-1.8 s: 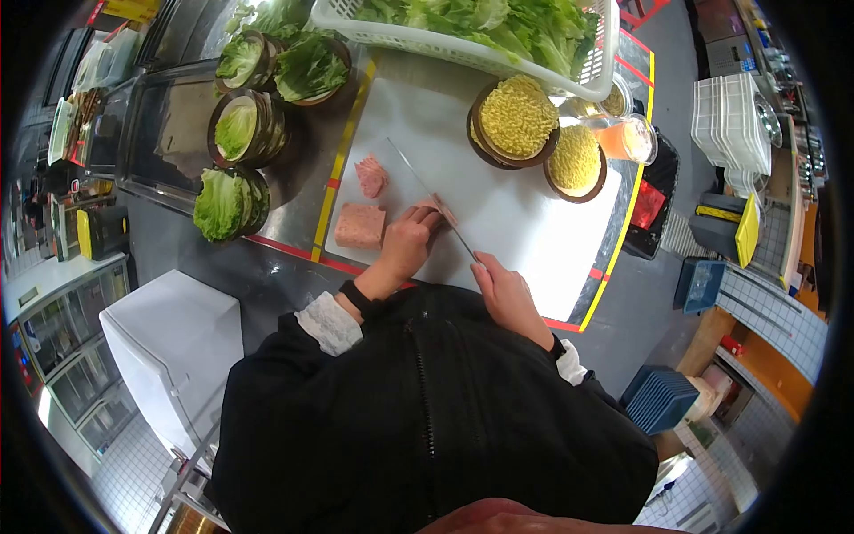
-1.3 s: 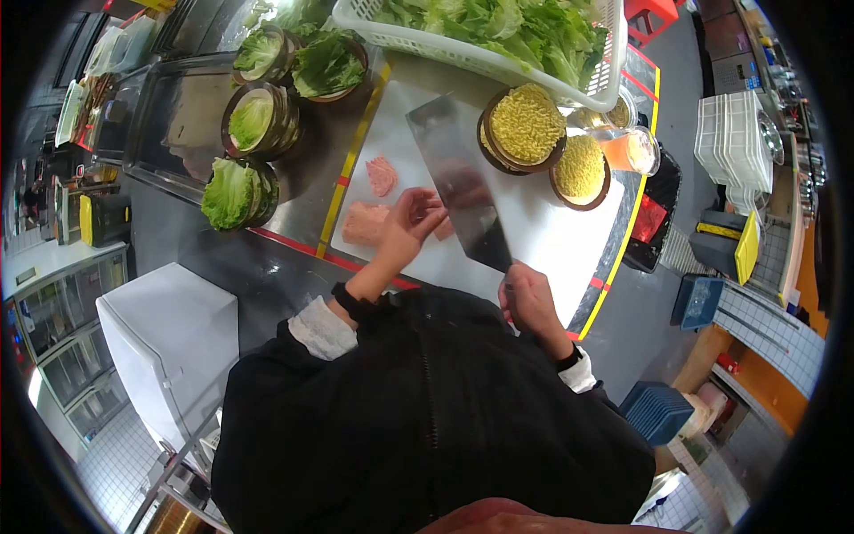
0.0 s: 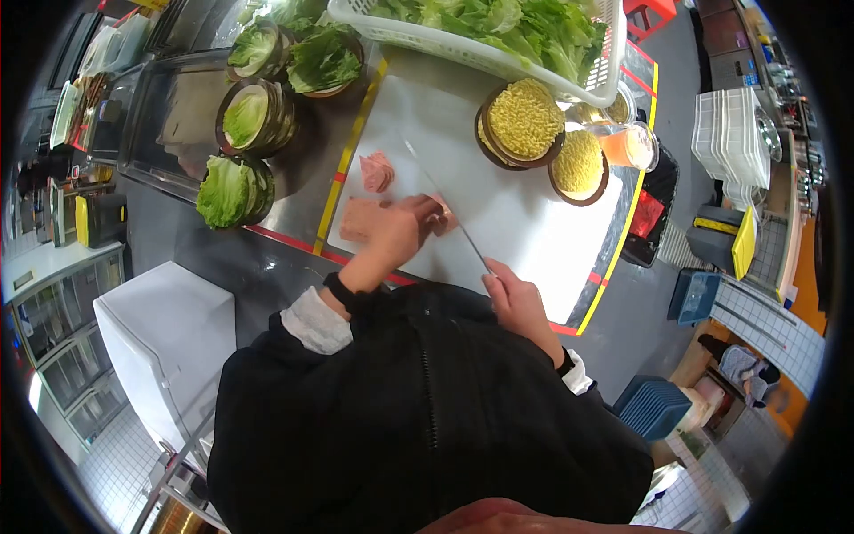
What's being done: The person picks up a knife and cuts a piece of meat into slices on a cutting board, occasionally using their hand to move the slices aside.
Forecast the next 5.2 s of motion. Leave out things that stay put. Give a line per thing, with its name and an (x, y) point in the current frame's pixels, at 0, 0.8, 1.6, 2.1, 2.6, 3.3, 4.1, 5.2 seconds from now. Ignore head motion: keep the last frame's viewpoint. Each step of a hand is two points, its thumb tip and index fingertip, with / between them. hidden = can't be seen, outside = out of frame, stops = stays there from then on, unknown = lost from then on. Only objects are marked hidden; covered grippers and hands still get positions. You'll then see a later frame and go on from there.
steel cleaver with wooden handle: (451, 214) (442, 211) (471, 176) (470, 183) (491, 174) (439, 215) (439, 204) (463, 186)
left hand: (432, 224)/(435, 210) (445, 227)/(449, 213) (428, 196)/(431, 185) (421, 198)/(443, 188) (367, 178)/(357, 167) (439, 228)/(446, 217) (436, 226)/(439, 212) (417, 193)/(438, 185)
right hand: (486, 279)/(488, 263) (479, 279)/(483, 263) (513, 258)/(508, 283) (533, 234)/(529, 296) (547, 236)/(527, 292) (475, 286)/(481, 270) (471, 266)/(474, 253) (525, 242)/(522, 303)

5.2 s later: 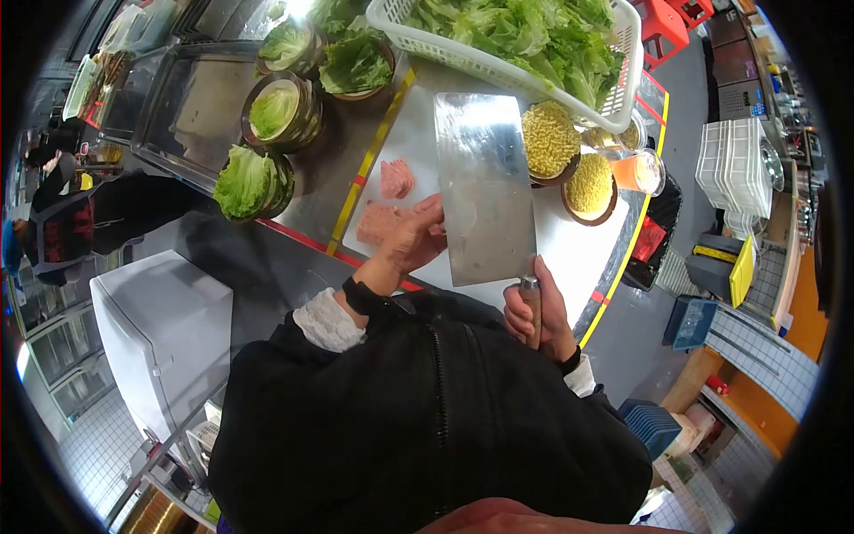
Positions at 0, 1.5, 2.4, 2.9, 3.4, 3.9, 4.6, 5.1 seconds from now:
steel cleaver with wooden handle: (486, 198) (454, 227) (463, 219) (499, 194) (498, 199) (509, 199) (512, 199) (461, 216)
thin pink meat slice: hidden hidden hidden hidden (450, 195) (387, 177) hidden hidden
left hand: (443, 199)/(462, 195) (452, 240)/(462, 230) (453, 236)/(455, 222) (450, 205)/(463, 194) (448, 199)/(456, 187) (392, 188)/(386, 168) (464, 226)/(474, 217) (460, 236)/(468, 224)
right hand: (539, 254)/(534, 311) (486, 302)/(492, 282) (490, 278)/(491, 263) (544, 264)/(535, 311) (546, 259)/(541, 313) (542, 271)/(527, 302) (528, 278)/(518, 280) (489, 295)/(498, 278)

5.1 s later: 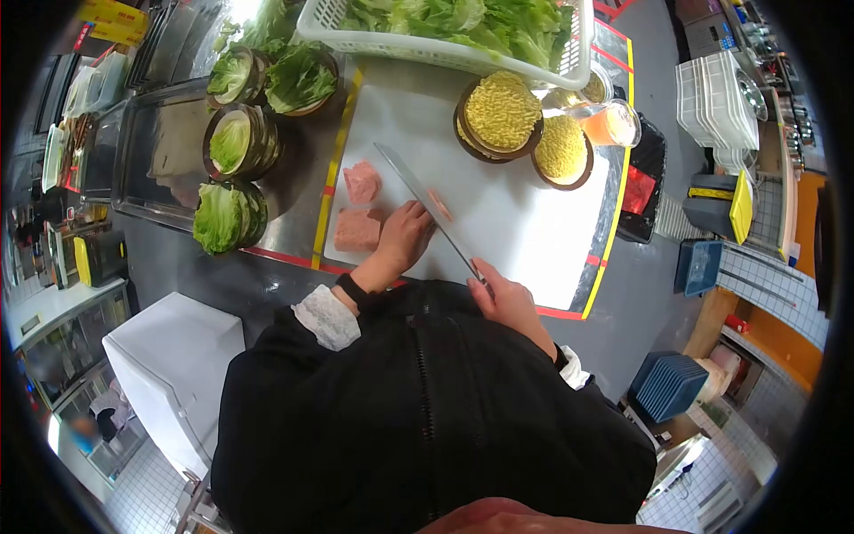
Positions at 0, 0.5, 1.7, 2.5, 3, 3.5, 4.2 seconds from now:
steel cleaver with wooden handle: (428, 208) (432, 205) (457, 187) (472, 179) (427, 209) (433, 208) (443, 185)
left hand: (435, 227)/(439, 213) (435, 224)/(440, 211) (407, 205)/(424, 189) (352, 188)/(344, 182) (431, 225)/(435, 208) stops
right hand: (471, 282)/(478, 263) (472, 279)/(478, 261) (519, 246)/(522, 303) (514, 252)/(506, 284) (470, 283)/(474, 262) (471, 278)/(474, 258) (484, 259)/(478, 260)

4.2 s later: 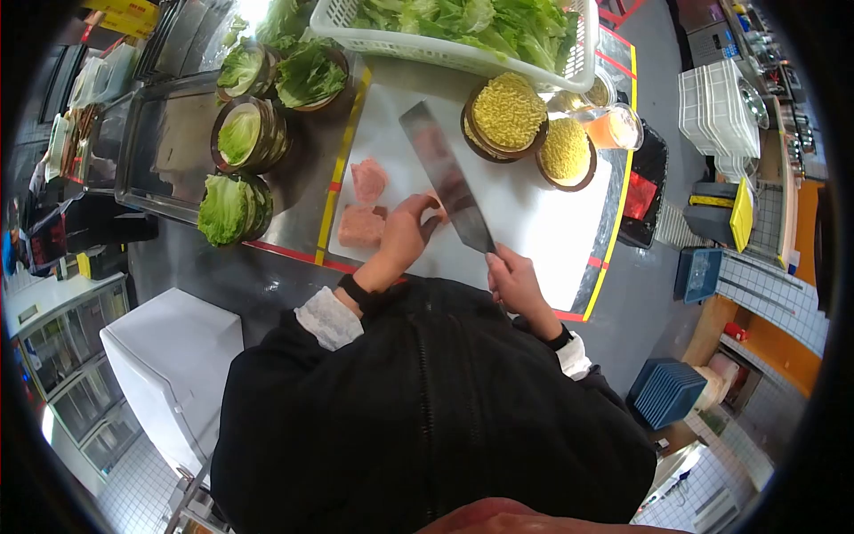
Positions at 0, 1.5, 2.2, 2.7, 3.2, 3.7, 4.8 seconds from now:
steel cleaver with wooden handle: (450, 182) (451, 202) (431, 201) (432, 201) (435, 195) (447, 183) (482, 167)
left hand: (437, 221)/(436, 208) (400, 205)/(397, 199) (435, 222)/(441, 210) (435, 219)/(442, 210) (438, 218)/(440, 209) (435, 215)/(432, 208) (368, 187)/(357, 181)
right hand: (488, 255)/(483, 256) (483, 271)/(484, 252) (470, 277)/(475, 255) (469, 273)/(474, 253) (467, 257)/(468, 243) (487, 258)/(480, 247) (523, 241)/(518, 271)

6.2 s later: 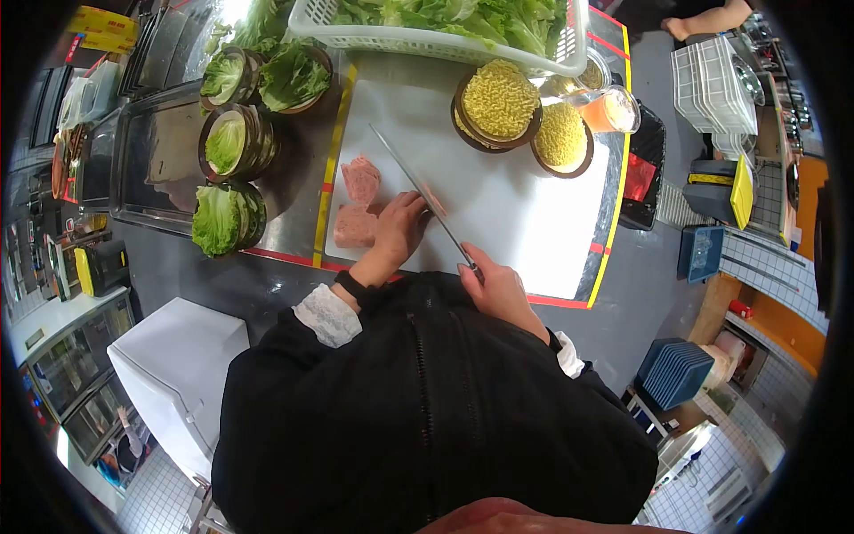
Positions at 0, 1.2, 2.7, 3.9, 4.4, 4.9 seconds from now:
steel cleaver with wooden handle: (426, 196) (426, 187) (456, 176) (427, 186) (420, 184) (419, 184)
left hand: (429, 215)/(433, 203) (435, 213)/(432, 201) (402, 203)/(420, 190) (427, 220)/(425, 217) stops
right hand: (462, 269)/(466, 246) (461, 252)/(465, 239) (517, 239)/(522, 293) (461, 265)/(466, 247) stops

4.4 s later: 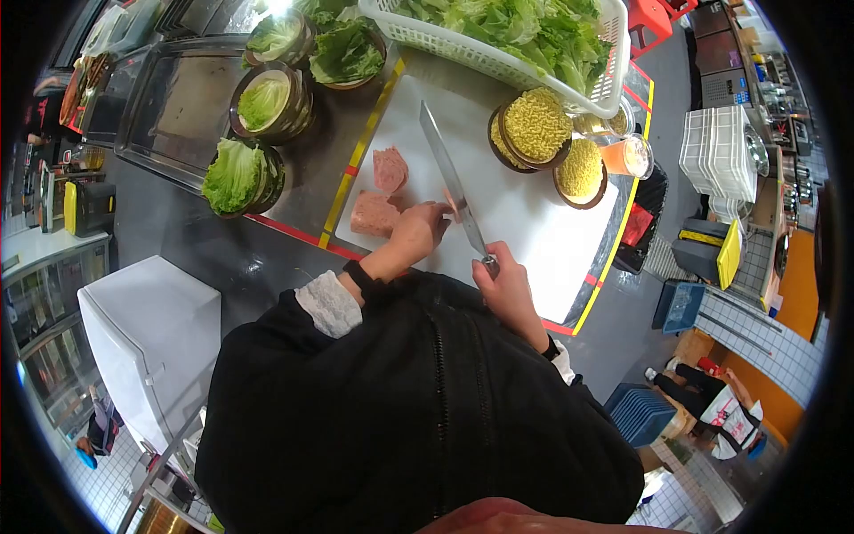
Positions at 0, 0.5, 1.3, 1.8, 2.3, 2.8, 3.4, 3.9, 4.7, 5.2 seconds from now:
steel cleaver with wooden handle: (454, 184) (452, 184) (452, 184) (452, 183) (449, 180) (447, 180) (491, 167) (495, 172) (501, 169) (482, 164)
small piece of pink luncheon meat: (451, 204) (451, 203) (451, 203) (450, 202) (450, 202) (449, 203) (458, 198) (474, 205) (474, 198) (445, 197)
thin pink meat slice: hidden hidden hidden hidden hidden hidden hidden (461, 205) (383, 172) (385, 169)
left hand: (446, 222)/(450, 212) (446, 222)/(449, 213) (446, 223)/(450, 213) (445, 223)/(449, 213) (445, 223)/(449, 213) (445, 223)/(450, 214) (428, 188)/(446, 188) (451, 200)/(467, 194) (386, 176)/(380, 160) (432, 198)/(438, 186)
right hand: (476, 264)/(485, 252) (473, 265)/(485, 252) (473, 263)/(484, 251) (472, 259)/(482, 248) (470, 257)/(481, 246) (468, 251)/(479, 242) (516, 249)/(511, 263) (528, 261)/(505, 264) (530, 255)/(528, 291) (502, 254)/(504, 276)

